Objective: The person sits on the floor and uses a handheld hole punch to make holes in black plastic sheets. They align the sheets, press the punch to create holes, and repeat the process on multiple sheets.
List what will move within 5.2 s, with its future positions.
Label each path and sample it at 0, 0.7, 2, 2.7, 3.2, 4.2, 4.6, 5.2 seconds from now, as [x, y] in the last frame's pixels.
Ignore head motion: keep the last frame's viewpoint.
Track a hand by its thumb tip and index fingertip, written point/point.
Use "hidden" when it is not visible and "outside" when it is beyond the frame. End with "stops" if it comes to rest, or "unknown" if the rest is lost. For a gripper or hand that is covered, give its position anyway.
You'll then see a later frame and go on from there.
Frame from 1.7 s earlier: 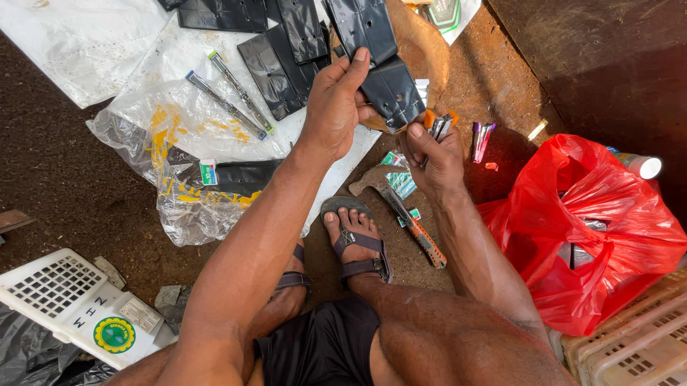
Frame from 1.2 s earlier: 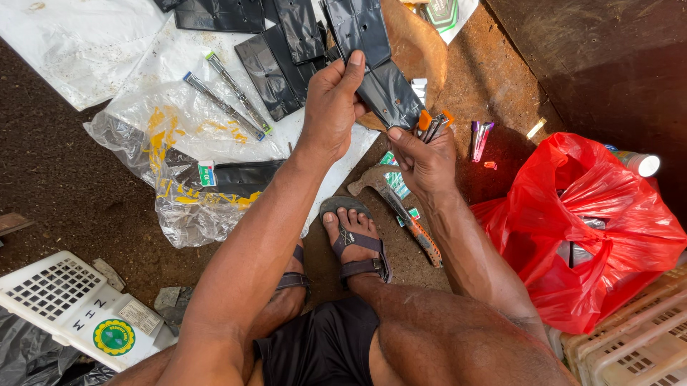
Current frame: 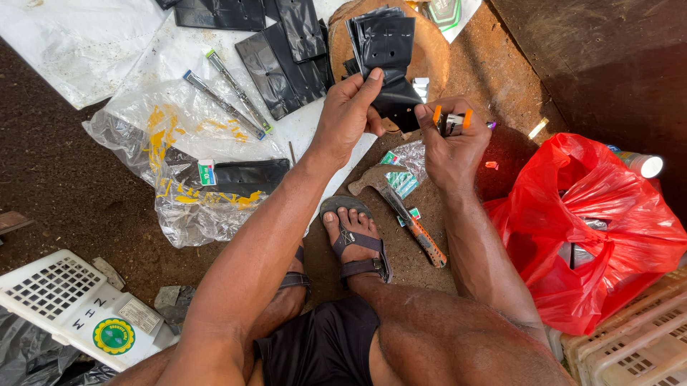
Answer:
stack of black plastic sheets: [386, 70] [374, 61] [382, 63] [376, 67] [333, 49] [279, 58] [242, 55] [183, 49]
metal punch with orange tips: [451, 120] [431, 122] [406, 132] [408, 136] [410, 143] [416, 131] [383, 149] hidden
left hand: [377, 73]/[384, 98] [356, 55]/[374, 70] [367, 62]/[387, 74] [390, 89]/[385, 74] [351, 65]/[341, 42] [268, 44]/[252, 26] unknown
right hand: [419, 107]/[426, 115] [458, 116]/[422, 107] [415, 129]/[401, 120] [420, 131]/[400, 125] [417, 143]/[410, 145] [416, 137]/[428, 125] [386, 159]/[395, 144] [306, 140]/[308, 117]

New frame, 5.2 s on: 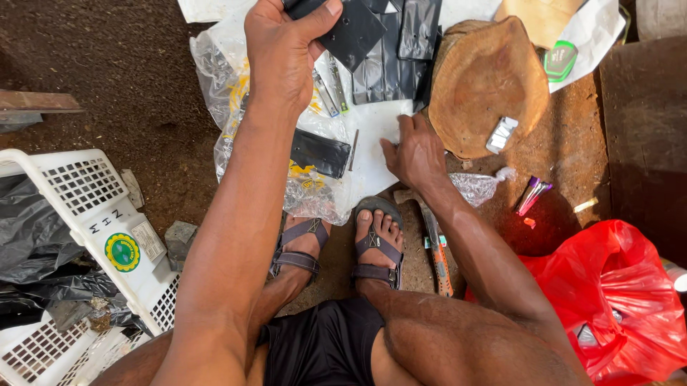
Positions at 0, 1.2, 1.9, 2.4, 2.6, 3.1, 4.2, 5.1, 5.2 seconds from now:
stack of black plastic sheets: [343, 24] [388, 25] [493, 40] [540, 75] [539, 75] [531, 82] [540, 94] [540, 111] [540, 111]
metal punch with green tips: [337, 84] [397, 120] [502, 140] [547, 164] [537, 162] [535, 167] [547, 185] [551, 190] [553, 190]
left hand: [333, 9]/outside [386, 21]/outside [503, 68]/[502, 35] [543, 104]/[546, 77] [540, 109]/[545, 83] [533, 84]/[534, 91] [545, 137]/[548, 109] [545, 149]/[548, 124] [545, 149]/[546, 124]
right hand: [387, 142]/[399, 121] [402, 130]/[407, 122] [483, 150]/[495, 144] [520, 165]/[537, 157] [511, 164]/[530, 157] [502, 171]/[525, 162] [557, 195]/[526, 156] [560, 198]/[526, 172] [564, 199]/[527, 173]

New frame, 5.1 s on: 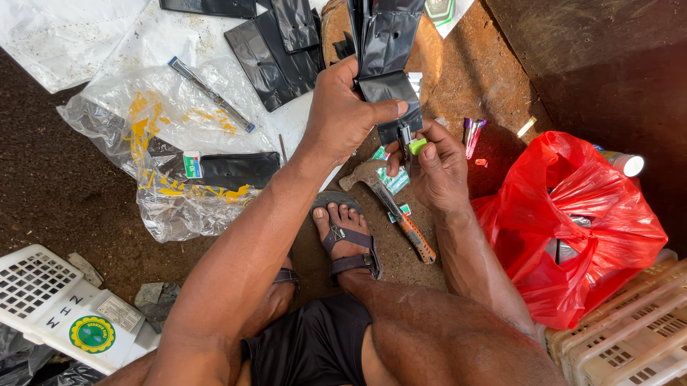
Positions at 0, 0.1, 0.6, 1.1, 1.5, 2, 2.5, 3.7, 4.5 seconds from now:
metal punch with green tips: [410, 144] [411, 144] [416, 148] [420, 147] [423, 147] [435, 140] [432, 148] [427, 147] [428, 143]
right hand: [430, 146]/[403, 130] [434, 146]/[404, 131] [442, 151]/[415, 137] [441, 154]/[418, 136] [448, 153]/[416, 126] [410, 145]/[426, 131] [416, 142]/[433, 134] [414, 139]/[431, 134] [417, 133]/[436, 128]

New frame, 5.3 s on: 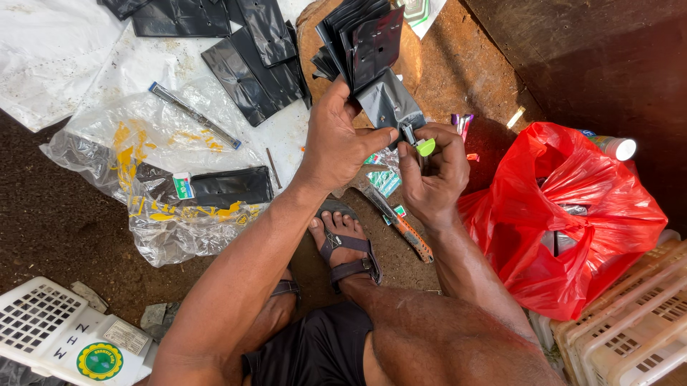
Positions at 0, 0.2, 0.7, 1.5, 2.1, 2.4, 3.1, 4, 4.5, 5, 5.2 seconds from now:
stack of black plastic sheets: [374, 73] [375, 74] [370, 77] [377, 80] [381, 84] [384, 85] [389, 89] [386, 87] stops
metal punch with green tips: [419, 144] [418, 145] [420, 147] [417, 153] [413, 156] [416, 154] [415, 149] [429, 146] [428, 148] [409, 159] [407, 158]
left hand: [392, 128]/[384, 82] [392, 129]/[384, 80] [392, 138]/[382, 89] [392, 138]/[386, 86] [394, 140]/[389, 92] [395, 143]/[391, 91] [402, 148]/[398, 101] [398, 148]/[394, 98] [391, 127]/[389, 98] stops
right hand: [404, 143]/[421, 135] [400, 153]/[420, 136] [437, 152]/[426, 138] [441, 148]/[418, 122] [429, 160]/[409, 141] [429, 154]/[410, 138] [423, 146]/[413, 144] [441, 137]/[424, 138] [442, 140]/[421, 139] [423, 151]/[406, 158] [419, 151]/[403, 155]

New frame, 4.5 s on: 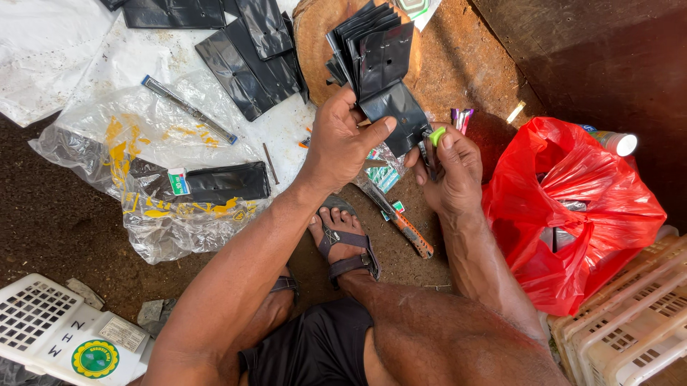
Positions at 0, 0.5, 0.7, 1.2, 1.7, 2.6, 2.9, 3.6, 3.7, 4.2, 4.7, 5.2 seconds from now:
stack of black plastic sheets: [382, 81] [383, 83] [385, 83] [387, 85] [386, 88] [377, 96] [382, 99] [382, 101] [379, 100] [348, 70] [359, 79] [361, 84]
metal punch with green tips: [432, 145] [411, 155] [409, 155] [404, 150] [468, 136] [441, 132] [448, 134] [460, 124] [460, 127] [406, 147] [389, 149] [386, 148]
left hand: [393, 123]/[392, 93] [394, 122]/[392, 93] [393, 122]/[390, 92] [396, 124]/[393, 96] [387, 129]/[394, 107] [369, 95]/[379, 112] [371, 96]/[383, 116] [392, 120]/[391, 111] [389, 113]/[390, 105] [349, 76]/[356, 81] [363, 84]/[362, 93] [366, 86]/[368, 91]
right hand: [446, 137]/[424, 135] [426, 148]/[408, 155] [422, 148]/[405, 152] [411, 145]/[399, 142] [427, 131]/[425, 129] [406, 132]/[414, 128] [414, 128]/[422, 127] [418, 135]/[424, 132] [414, 140]/[423, 134] [423, 145]/[400, 136] [401, 148]/[380, 136] [396, 145]/[377, 135]

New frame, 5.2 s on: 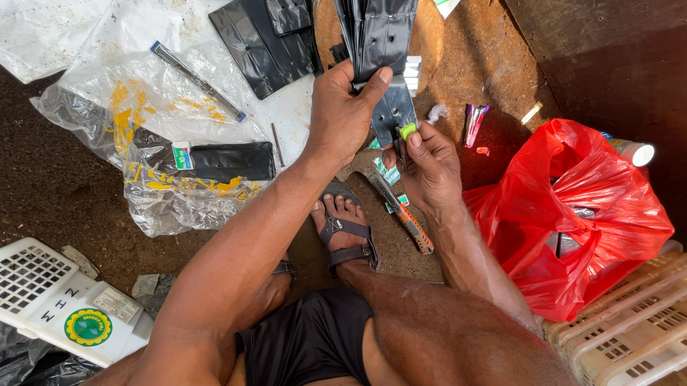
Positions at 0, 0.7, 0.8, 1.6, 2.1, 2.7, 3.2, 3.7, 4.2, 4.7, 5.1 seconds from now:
stack of black plastic sheets: [384, 70] [387, 74] [385, 74] [388, 73] [387, 66] [383, 70] [382, 67] [381, 75] [396, 80] [393, 59] [387, 53]
metal punch with green tips: [404, 138] [408, 137] [413, 135] [419, 136] [400, 142] [433, 143] [447, 122] [447, 134] [471, 128] [457, 127] [420, 138]
left hand: [389, 73]/[390, 78] [391, 78]/[389, 90] [390, 78]/[390, 86] [391, 77]/[394, 80] [393, 75]/[394, 82] [385, 105]/[393, 75] [377, 72]/[393, 86] [367, 71]/[364, 45] [383, 83]/[403, 61] [411, 102]/[406, 38] [403, 96]/[400, 28]
right hand: [415, 136]/[395, 125] [417, 135]/[403, 128] [422, 134]/[406, 125] [431, 133]/[412, 126] [410, 140]/[395, 141] [440, 140]/[416, 124] [402, 119]/[417, 115] [412, 123]/[416, 119] [432, 113]/[435, 119] [449, 127]/[429, 115] [435, 134]/[416, 120]

